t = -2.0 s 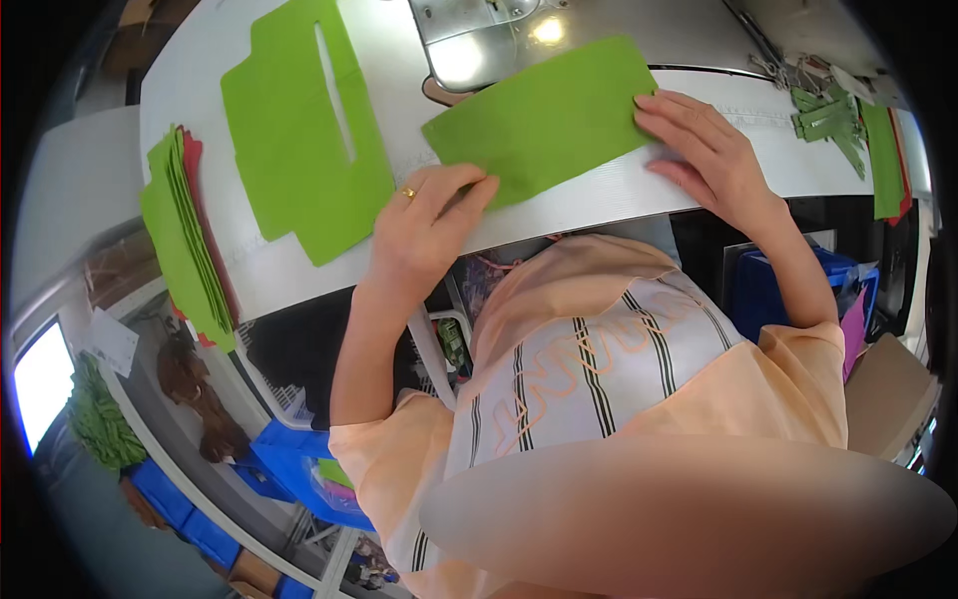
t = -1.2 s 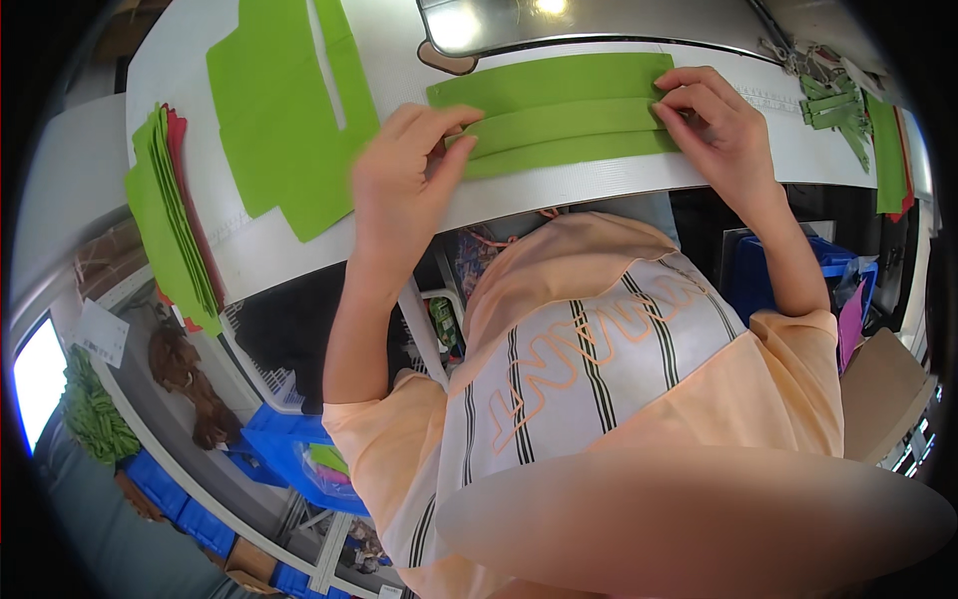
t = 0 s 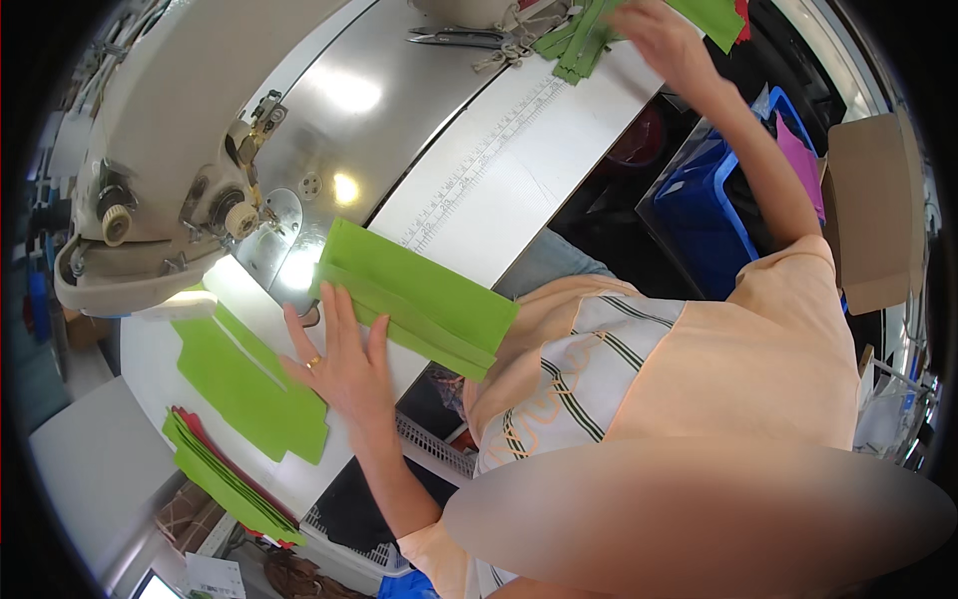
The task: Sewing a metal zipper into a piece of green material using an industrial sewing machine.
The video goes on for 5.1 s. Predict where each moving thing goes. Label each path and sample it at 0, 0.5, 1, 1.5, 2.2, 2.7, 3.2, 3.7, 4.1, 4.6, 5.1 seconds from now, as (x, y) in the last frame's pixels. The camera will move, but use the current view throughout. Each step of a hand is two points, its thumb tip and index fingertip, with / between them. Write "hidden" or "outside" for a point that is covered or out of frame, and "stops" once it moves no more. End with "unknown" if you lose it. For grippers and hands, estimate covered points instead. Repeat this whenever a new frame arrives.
folded green rectangular fabric piece: (415, 297) (414, 280) (416, 277) (419, 274) (431, 278) (437, 278) (432, 269) (425, 276) (418, 275) (421, 276) (405, 259)
green metal zipper: hidden hidden hidden (552, 187) (408, 299) (413, 302) (411, 298) (407, 299) (395, 302) (395, 299) (383, 304)
left hand: (373, 317)/(336, 285) (382, 301)/(343, 267) (387, 294)/(347, 266) (388, 291)/(350, 263) (385, 297)/(368, 261) (386, 294)/(375, 256) (384, 292)/(374, 254) (372, 298)/(367, 270) (360, 297)/(354, 276) (360, 291)/(349, 273) (335, 277)/(335, 260)
right hand: (624, 30)/(600, 13) outside outside (533, 107)/(493, 106) (337, 206)/(313, 208) (326, 215)/(285, 218) (342, 170)/(324, 156) (406, 257)/(375, 241) (414, 249)/(362, 244) (408, 244)/(358, 241) (454, 368)/(415, 361)

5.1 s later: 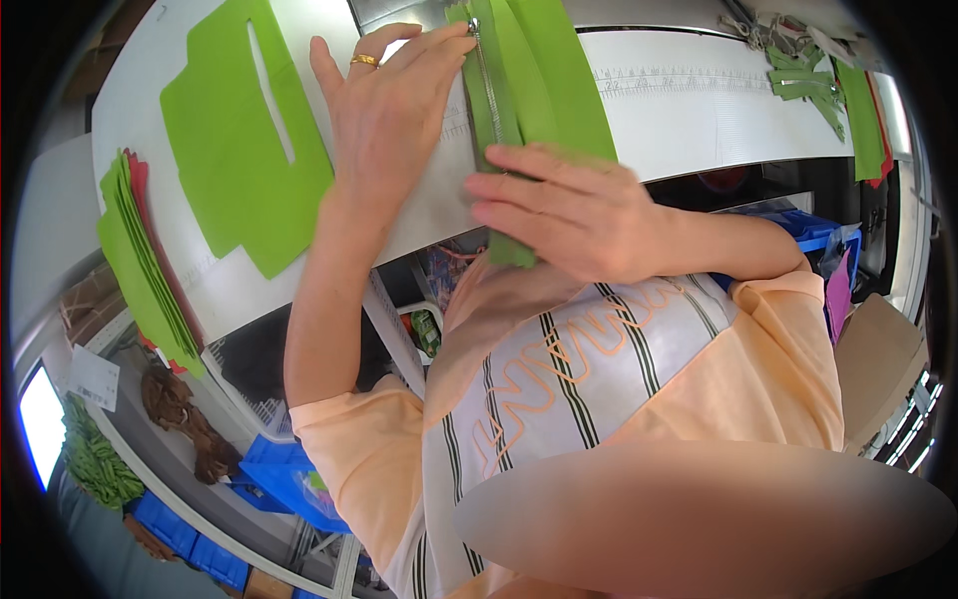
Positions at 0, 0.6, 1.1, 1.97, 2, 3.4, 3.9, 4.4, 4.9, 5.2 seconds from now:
folded green rectangular fabric piece: (545, 99) (556, 97) (566, 120) (560, 128) (561, 128) (564, 128) (562, 134) (564, 124) (639, 119) (641, 114)
green metal zipper: (495, 123) (516, 119) (523, 128) (520, 119) (520, 119) (519, 127) (518, 122) (528, 119) (614, 110) (612, 106)
green fabric panel with zipper slot: (242, 132) (242, 132) (242, 132) (242, 132) (242, 132) (242, 132) (242, 132) (245, 108) (332, 157) (410, 155)
left hand: (448, 65)/(465, 47) (492, 91)/(476, 44) (497, 110)/(478, 41) (335, 215)/(293, 168) (316, 230)/(282, 190) (501, 126)/(482, 55) (493, 120)/(476, 38) (293, 195)/(286, 146) (405, 257)/(412, 214) (473, 276)/(484, 243)
right hand: (525, 240)/(496, 206) (568, 219)/(537, 194) (528, 66)/(501, 32) (532, 86)/(506, 41) (532, 87)/(505, 41) (528, 96)/(511, 43) (527, 99)/(512, 41) (533, 86)/(516, 40) (621, 78)/(612, 29) (623, 78)/(622, 31)

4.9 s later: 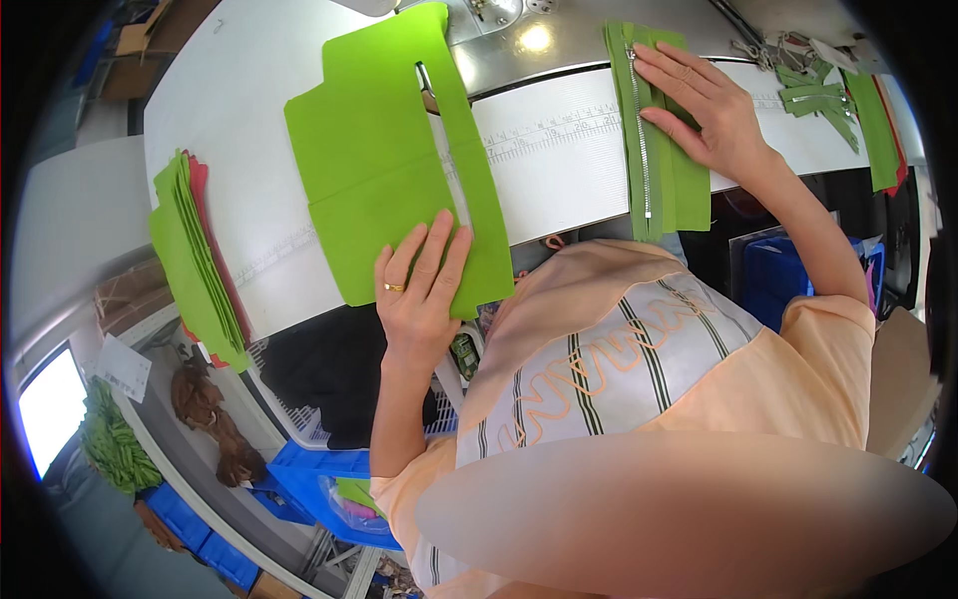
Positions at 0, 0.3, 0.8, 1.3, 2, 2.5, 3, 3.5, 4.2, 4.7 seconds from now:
folded green rectangular fabric piece: (665, 145) (666, 141) (662, 146) (609, 151) stops
green metal zipper: (642, 138) (640, 134) (632, 133) (538, 116) (546, 128) (546, 128) (547, 128) (541, 116) stops
green fabric panel with zipper slot: (392, 174) (465, 175) (483, 134) (484, 136) (485, 140) (485, 141) (484, 139) (477, 129) (492, 147) (491, 148)
left hand: (453, 271)/(463, 231) (517, 289)/(527, 259) (537, 237)/(552, 195) (538, 258)/(558, 208) (538, 262)/(562, 228) (540, 261)/(561, 227) (544, 261)/(562, 225) (558, 283)/(556, 224) (507, 77)/(506, 52) (505, 76)/(511, 47)
right hand: (647, 108)/(636, 62) (649, 107)/(645, 64) (640, 105)/(637, 63) (558, 98)/(537, 52) (569, 94)/(540, 50) (564, 85)/(535, 45) (569, 88)/(537, 47) (567, 92)/(542, 52) stops

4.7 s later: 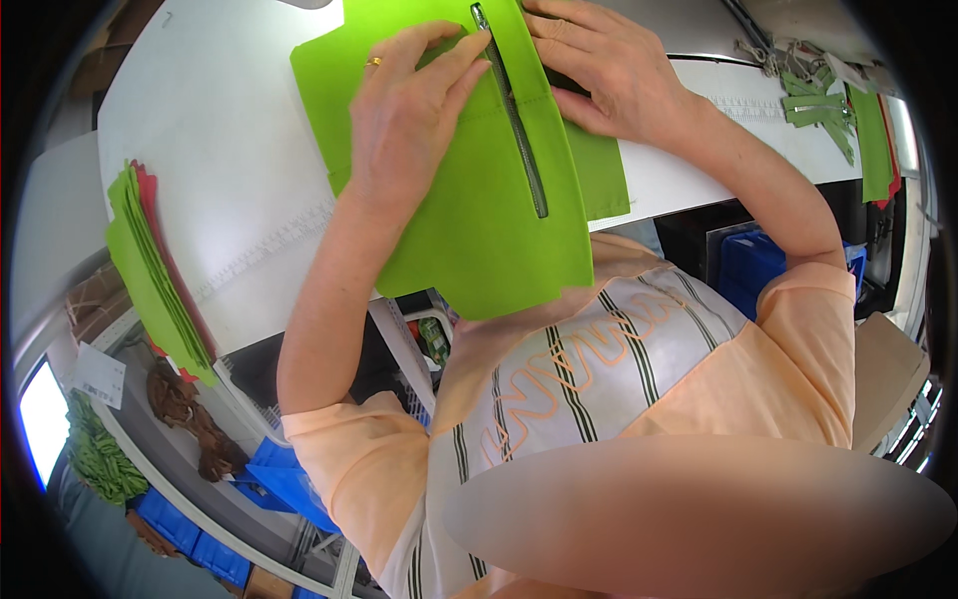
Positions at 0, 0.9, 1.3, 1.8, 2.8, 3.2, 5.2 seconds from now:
folded green rectangular fabric piece: (593, 156) (596, 158) (594, 155) (592, 152) (576, 94) (578, 96) (572, 70)
green metal zipper: (515, 114) (516, 114) (516, 114) (514, 111) (509, 97) (512, 96) (507, 87)
green fabric panel with zipper slot: (457, 150) (459, 152) (460, 151) (458, 147) (455, 134) (457, 134) (455, 123)
left hand: (476, 65)/(485, 32) (493, 85)/(481, 39) (497, 95)/(481, 48) (494, 89)/(481, 44) (493, 75)/(474, 32) (493, 75)/(475, 33) (486, 65)/(469, 20)
right hand: (541, 91)/(513, 36) (550, 103)/(524, 41) (548, 95)/(518, 35) (548, 96)/(522, 38) (517, 12)/outside (529, 9)/outside unknown

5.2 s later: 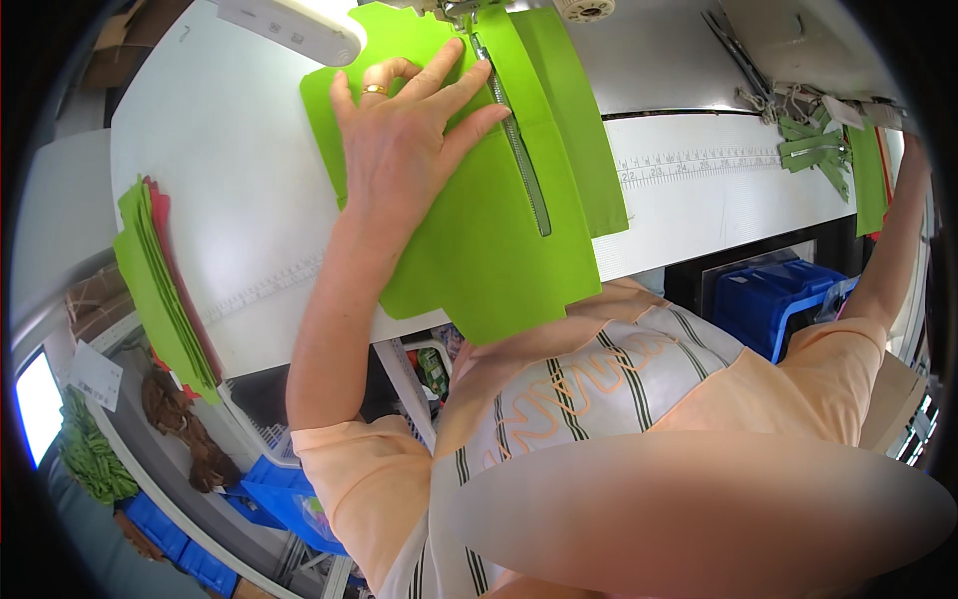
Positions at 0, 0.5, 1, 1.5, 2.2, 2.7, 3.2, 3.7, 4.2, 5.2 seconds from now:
folded green rectangular fabric piece: (578, 123) (577, 126) (579, 127) (581, 134) (584, 138) (584, 137) (585, 131) (581, 131) (578, 135) (583, 150)
green metal zipper: (515, 138) (512, 138) (513, 137) (514, 140) (512, 136) (512, 137) (509, 130) (504, 127) (487, 129) (498, 122)
green fabric panel with zipper slot: (464, 172) (461, 174) (460, 174) (463, 174) (459, 171) (459, 172) (455, 164) (450, 161) (448, 166) (451, 157)
left hand: (496, 115)/(481, 69) (494, 118)/(479, 72) (495, 116)/(479, 72) (496, 115)/(482, 73) (494, 113)/(480, 68) (493, 112)/(479, 68) (493, 105)/(476, 63) (487, 101)/(473, 58) (475, 103)/(470, 66) (482, 99)/(472, 64)

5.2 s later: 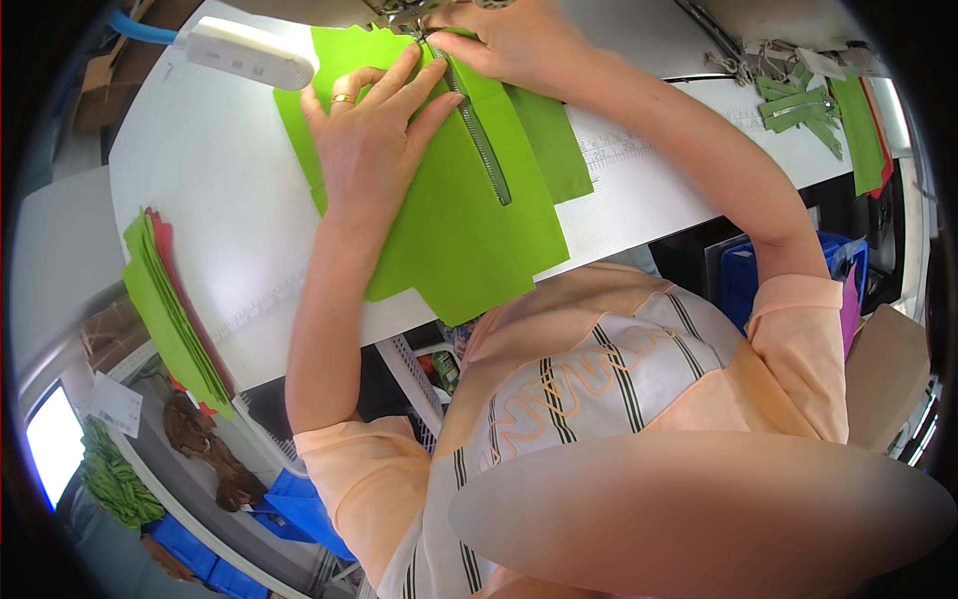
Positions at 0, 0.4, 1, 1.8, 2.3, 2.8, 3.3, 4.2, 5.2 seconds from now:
folded green rectangular fabric piece: (551, 135) (551, 133) (551, 138) (498, 214) (498, 214) (498, 214) (498, 214) (525, 112) (549, 125)
green metal zipper: (472, 120) (475, 113) (478, 120) (467, 122) (467, 122) (461, 167) (440, 122) (474, 117) (470, 115)
green fabric panel with zipper slot: (428, 159) (430, 160) (431, 163) (424, 156) (405, 144) (367, 143) (385, 188) hidden (416, 152)
left hand: (451, 100)/(437, 68) (455, 97)/(439, 65) (454, 100)/(441, 68) (479, 188)/(440, 104) (404, 207)/(419, 164) (404, 121)/(401, 105) (395, 106)/(394, 86) (424, 97)/(420, 79) (488, 253)/(497, 216)
right hand: (441, 42)/(442, 22) (443, 25)/(453, 7) (501, 57)/(460, 29) (592, 192)/(549, 163) (589, 237)/(578, 218) (471, 172)/(442, 156) (501, 178)/(489, 164) (522, 199)/(501, 191) (533, 280)/(521, 245)

